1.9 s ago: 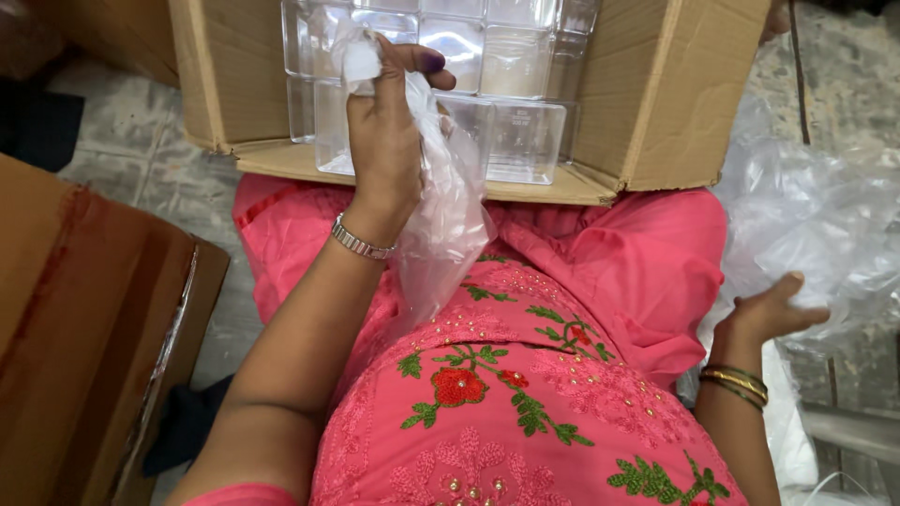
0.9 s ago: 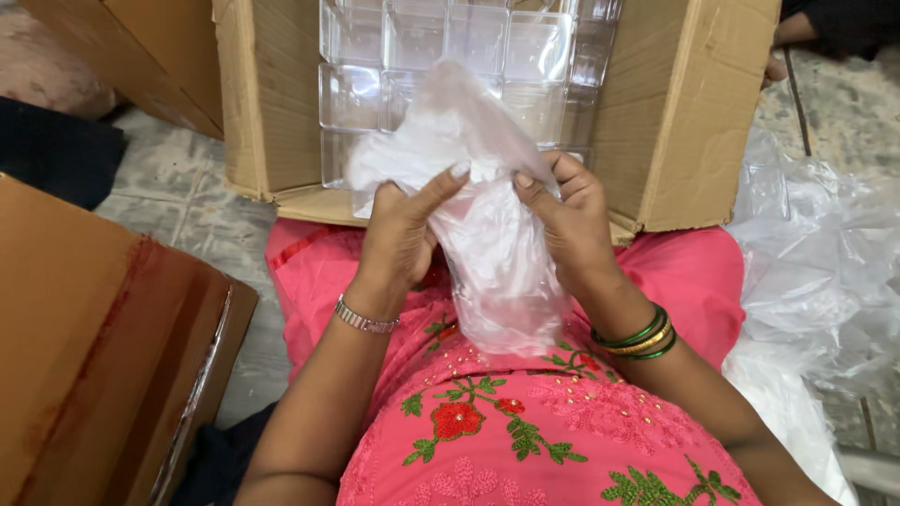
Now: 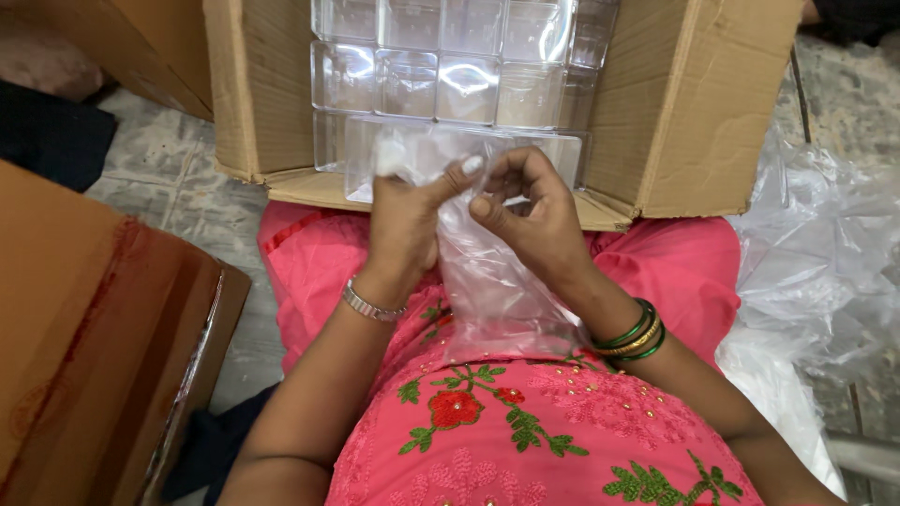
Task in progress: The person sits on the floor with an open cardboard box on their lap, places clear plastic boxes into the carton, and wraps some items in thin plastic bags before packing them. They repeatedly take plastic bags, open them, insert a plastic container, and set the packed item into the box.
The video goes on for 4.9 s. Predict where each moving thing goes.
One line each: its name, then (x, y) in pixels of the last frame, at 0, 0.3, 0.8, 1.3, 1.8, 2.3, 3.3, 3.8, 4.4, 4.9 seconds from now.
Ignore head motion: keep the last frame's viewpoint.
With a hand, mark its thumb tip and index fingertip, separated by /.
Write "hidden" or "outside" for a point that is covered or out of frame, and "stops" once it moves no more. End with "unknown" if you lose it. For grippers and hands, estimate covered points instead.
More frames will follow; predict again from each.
bunch of thin plastic bags: (471, 239) (449, 224) (433, 228) (403, 229) (429, 257) (417, 229) (442, 241) (439, 236) (435, 242) (447, 231)
thin clear plastic bag: (499, 260) (504, 268) (465, 287) (477, 216) (451, 153) (551, 234) (632, 202) (590, 205) (581, 199) (565, 212)
clear square plastic box: hidden hidden hidden hidden (478, 195) (548, 249) (629, 220) (587, 226) (572, 224) (559, 233)
left hand: (467, 167)/(450, 142) (447, 163)/(432, 146) (436, 176)/(431, 162) (401, 156)/(396, 153) (421, 156)/(420, 153) (499, 167)/(501, 168) (609, 270)/(567, 189) (562, 253)/(565, 182) (561, 231)/(558, 188) (539, 218)/(565, 176)
right hand: (475, 205)/(484, 183) (515, 174)/(508, 160) (515, 187)/(506, 204) (525, 148)/(536, 129) (538, 176)/(524, 143) (539, 235)/(509, 190) (651, 225)/(664, 155) (623, 251)/(630, 150) (587, 252)/(633, 144) (572, 266)/(609, 168)

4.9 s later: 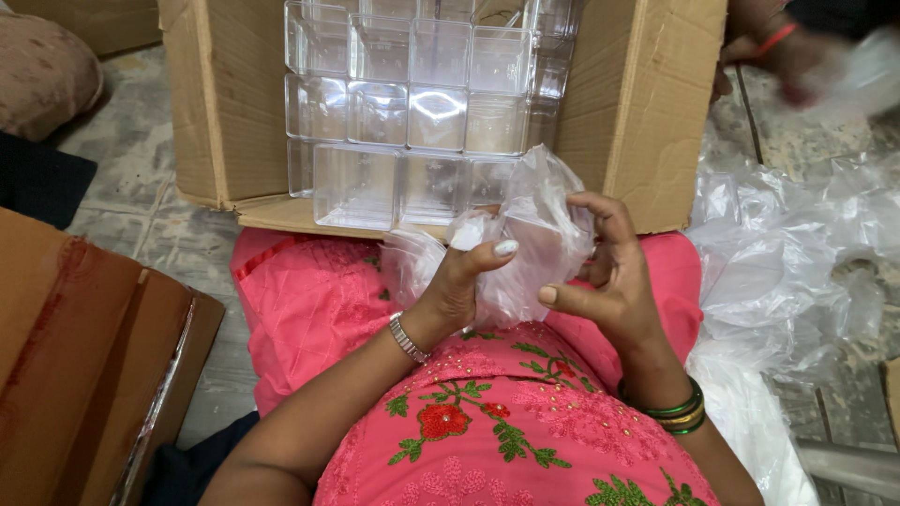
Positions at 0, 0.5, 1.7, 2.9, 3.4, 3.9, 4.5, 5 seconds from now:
bunch of thin plastic bags: (419, 260) (413, 264) (431, 273) (430, 249) (451, 251) (438, 257) (444, 257) (459, 256)
thin clear plastic bag: (534, 239) (529, 235) (672, 221) (749, 273) hidden hidden hidden hidden
clear square plastic box: (529, 260) (523, 256) (661, 234) (750, 283) hidden hidden hidden hidden
left hand: (507, 246)/(533, 205) (506, 248)/(522, 202) (522, 234)/(503, 191) (449, 202)/(444, 197) (477, 204)/(473, 197) (450, 205)/(441, 184) (450, 202)/(445, 186) (463, 204)/(452, 183)
right hand: (541, 293)/(573, 197) (544, 283)/(569, 181) (642, 272)/(740, 213) (689, 303)/(740, 284) (683, 304)/(712, 273) (677, 291)/(723, 259) (693, 294)/(724, 266) (675, 223)/(678, 222)

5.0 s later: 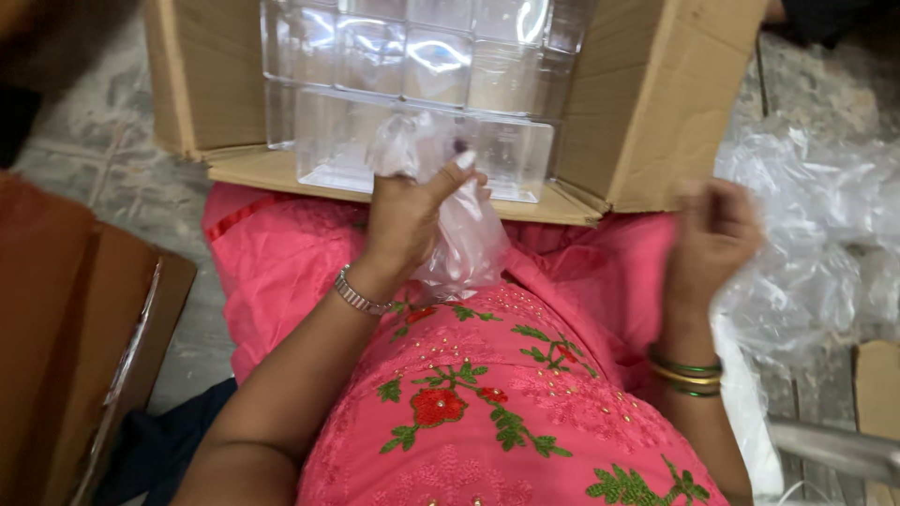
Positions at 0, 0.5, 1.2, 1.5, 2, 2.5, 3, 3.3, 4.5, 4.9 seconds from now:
bunch of thin plastic bags: (457, 225) (449, 230) (458, 252) (457, 229) (466, 231) (472, 244) (504, 257) (510, 260) (394, 187) (440, 202)
thin clear plastic bag: hidden (480, 208) (549, 223) (510, 220) (532, 239) (564, 314) (775, 278) (780, 286) (780, 286) hidden
clear square plastic box: (509, 162) (509, 162) (509, 162) (513, 181) (533, 210) (561, 306) (773, 285) (780, 293) (780, 293) hidden
left hand: (465, 166)/(454, 141) (441, 162)/(428, 152) (468, 175)/(477, 184) (471, 148)/(461, 145) (487, 156)/(496, 159) (536, 206)/(531, 207) (536, 229)/(536, 199) (516, 236)/(531, 215) (414, 128)/(393, 100) (449, 154)/(443, 137)
right hand: (687, 199)/(690, 198) (528, 186)/(532, 176) (661, 167)/(654, 172) (559, 154)/(561, 120) (601, 181)/(609, 144) (570, 292)/(543, 247) (786, 290)/(789, 302) (766, 289)/(775, 320) (468, 175)/(521, 114) (495, 172)/(492, 156)

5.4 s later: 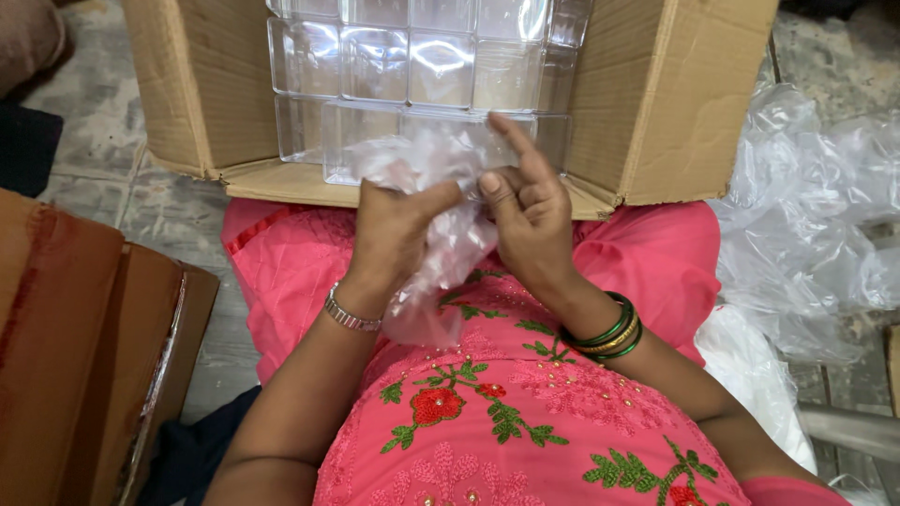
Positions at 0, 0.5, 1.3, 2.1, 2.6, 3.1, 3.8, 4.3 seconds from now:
bunch of thin plastic bags: (436, 225) (400, 209) (399, 238) (414, 240) (430, 227) (472, 212) (448, 220) (442, 238)
thin clear plastic bag: hidden (414, 259) (407, 138) (532, 246) (774, 204) (775, 246) hidden hidden
clear square plastic box: (443, 143) (443, 143) (438, 170) (527, 253) (762, 219) (775, 253) hidden hidden
left hand: (459, 184)/(448, 149) (429, 179)/(416, 176) (385, 136)/(382, 132) (456, 182)/(463, 188) (454, 193)/(452, 171) (489, 187)/(476, 197) (453, 174)/(442, 148) (439, 183)/(431, 172)
right hand: (489, 174)/(502, 124) (500, 172)/(495, 162) (487, 132)/(485, 114) (507, 242)/(485, 210) (776, 227)/(810, 227) (734, 241)/(785, 264) (481, 173)/(476, 156) (492, 178)/(493, 167)

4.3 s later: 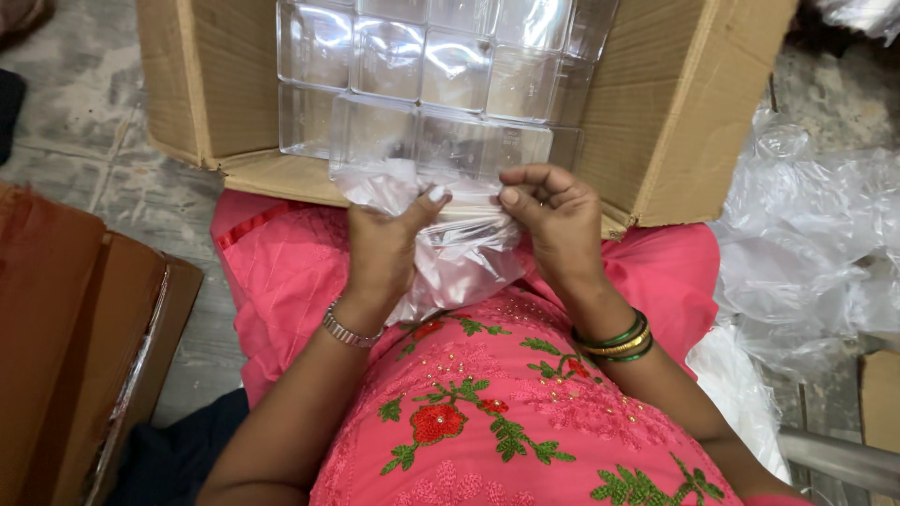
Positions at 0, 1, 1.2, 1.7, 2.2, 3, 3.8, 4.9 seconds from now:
bunch of thin plastic bags: (443, 253) (446, 240) (460, 241) (410, 231) (410, 225) (407, 242) (348, 202) (347, 229)
thin clear plastic bag: hidden hidden hidden (466, 233) (455, 218) (497, 308) (764, 247) hidden
clear square plastic box: (453, 152) (453, 152) (453, 152) (453, 152) (449, 169) (502, 309) (761, 254) hidden
left hand: (444, 196)/(436, 182) (444, 186)/(447, 182) (451, 195)/(454, 189) (400, 146)/(422, 169) (410, 137)/(392, 122) (502, 215)/(486, 210) (326, 116)/(318, 95) (344, 225)/(335, 200)
right hand: (500, 194)/(502, 183) (501, 209)/(497, 196) (502, 211)/(494, 202) (571, 172)/(561, 170) (490, 154)/(475, 127) (539, 280)/(513, 243) (711, 264)/(734, 290) outside

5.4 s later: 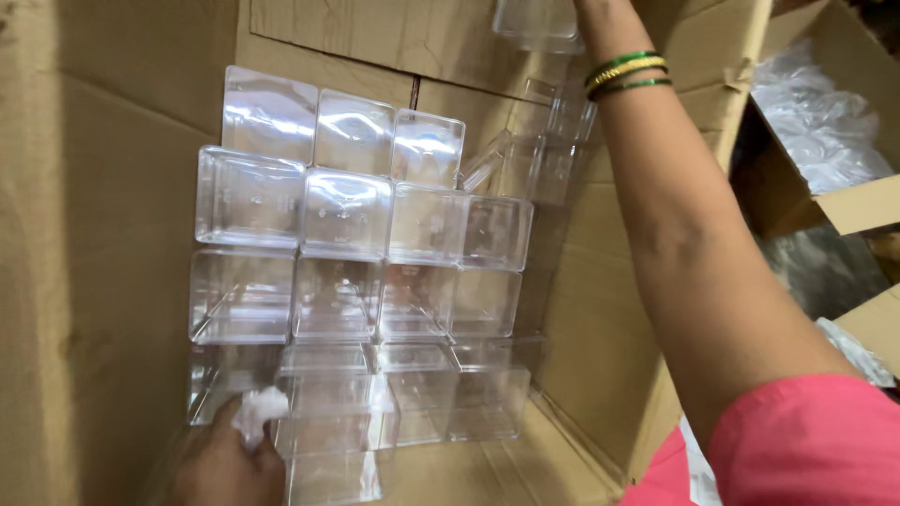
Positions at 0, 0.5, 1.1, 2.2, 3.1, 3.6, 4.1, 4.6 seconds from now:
bunch of thin plastic bags: (260, 415) (281, 498) (256, 479) outside outside (401, 498) outside outside
thin clear plastic bag: hidden hidden hidden hidden outside (440, 338) outside (598, 491)
clear square plastic box: hidden hidden hidden hidden (473, 417) (453, 420) outside outside
left hand: (265, 435)/(247, 395) (257, 389)/(238, 388) (197, 373)/(184, 368) outside/(451, 472) (422, 468)/(432, 470) (403, 369)/(400, 390) (443, 465)/(442, 488) (447, 443)/(440, 439)

